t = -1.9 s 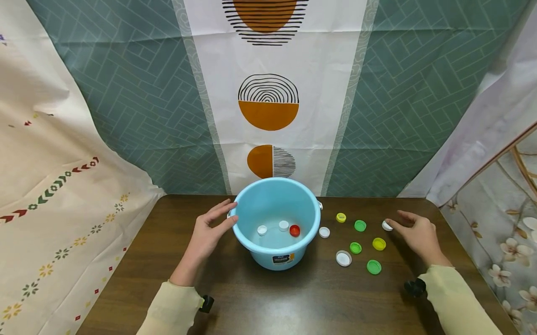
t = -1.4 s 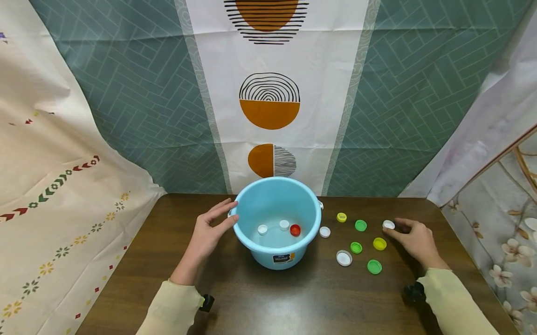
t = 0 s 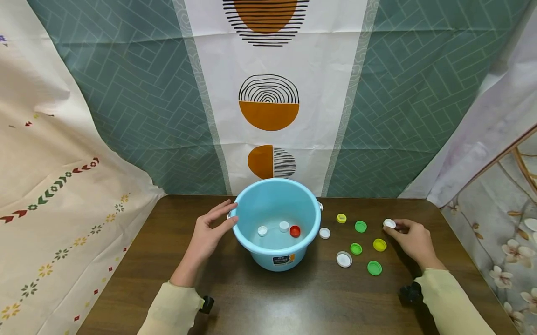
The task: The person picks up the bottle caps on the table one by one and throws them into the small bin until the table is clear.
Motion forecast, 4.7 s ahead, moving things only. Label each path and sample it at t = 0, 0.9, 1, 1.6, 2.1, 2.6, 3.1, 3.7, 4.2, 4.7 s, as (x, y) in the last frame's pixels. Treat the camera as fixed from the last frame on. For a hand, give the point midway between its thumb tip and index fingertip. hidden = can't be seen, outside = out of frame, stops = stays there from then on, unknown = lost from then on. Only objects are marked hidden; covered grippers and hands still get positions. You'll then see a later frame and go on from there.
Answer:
white bottle cap: (389, 223) (383, 205) (381, 203) (361, 189) (343, 180) (324, 175) (304, 177) (282, 182) (270, 189) (267, 191)
right hand: (388, 225) (382, 207) (379, 204) (359, 190) (341, 181) (321, 177) (302, 178) (279, 184) (266, 192) (264, 194)

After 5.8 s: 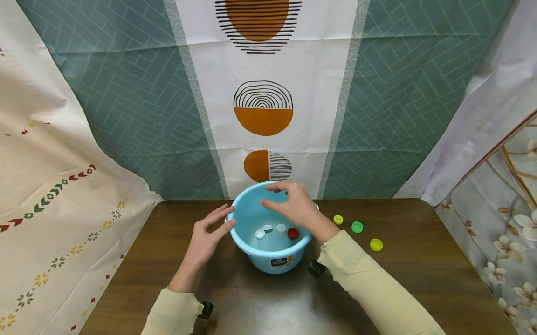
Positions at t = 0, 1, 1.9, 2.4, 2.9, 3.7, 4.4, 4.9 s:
right hand: (260, 196) (280, 185) (342, 185) (369, 198) (383, 214) (380, 236) (377, 243) (375, 247)

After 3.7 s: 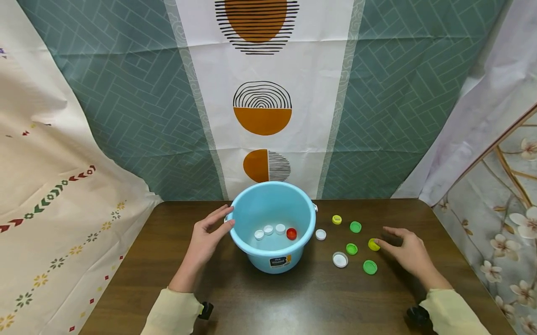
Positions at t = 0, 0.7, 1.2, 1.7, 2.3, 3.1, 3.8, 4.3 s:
yellow bottle cap: (373, 245) (374, 243) (376, 243) (377, 242) (374, 226) (356, 206) (339, 192) (319, 184)
right hand: (379, 234) (375, 241) (374, 244) (375, 243) (373, 227) (354, 208) (337, 194) (317, 186)

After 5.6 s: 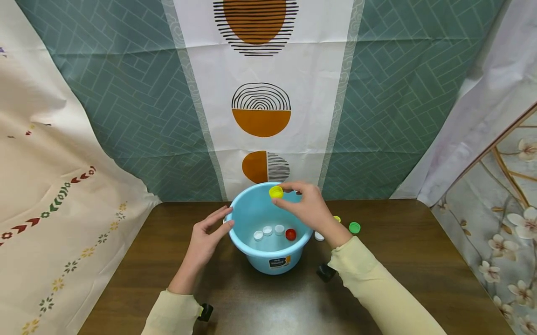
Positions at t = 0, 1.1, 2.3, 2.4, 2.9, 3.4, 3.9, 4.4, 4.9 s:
yellow bottle cap: (276, 193) (266, 202) (264, 251) stops
right hand: (273, 195) (262, 202) (278, 195) (287, 193) (333, 198) (361, 217) (368, 237) (365, 255) (364, 268)

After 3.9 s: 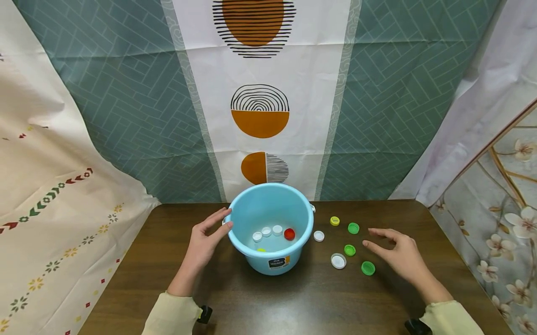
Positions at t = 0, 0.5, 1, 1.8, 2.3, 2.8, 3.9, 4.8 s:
green bottle cap: (368, 268) (368, 268) (368, 268) (367, 266) (368, 262) (366, 249) (338, 210) (321, 193)
right hand: (365, 237) (363, 255) (361, 269) (364, 268) (365, 266) (363, 252) (337, 213) (319, 196)

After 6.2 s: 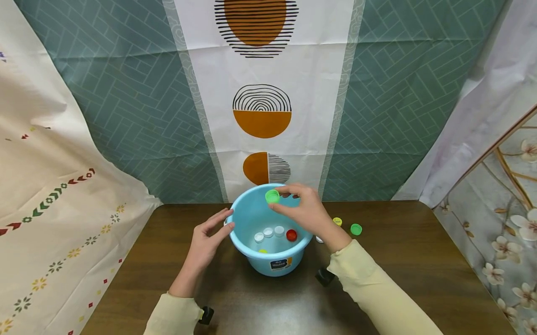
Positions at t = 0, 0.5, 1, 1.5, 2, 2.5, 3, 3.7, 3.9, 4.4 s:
green bottle cap: (273, 196) (265, 200) (264, 203) (264, 206) (293, 232) stops
right hand: (270, 200) (262, 204) (260, 207) (260, 207) (260, 206) (271, 203) (311, 193) (354, 205) (356, 207) (358, 217)

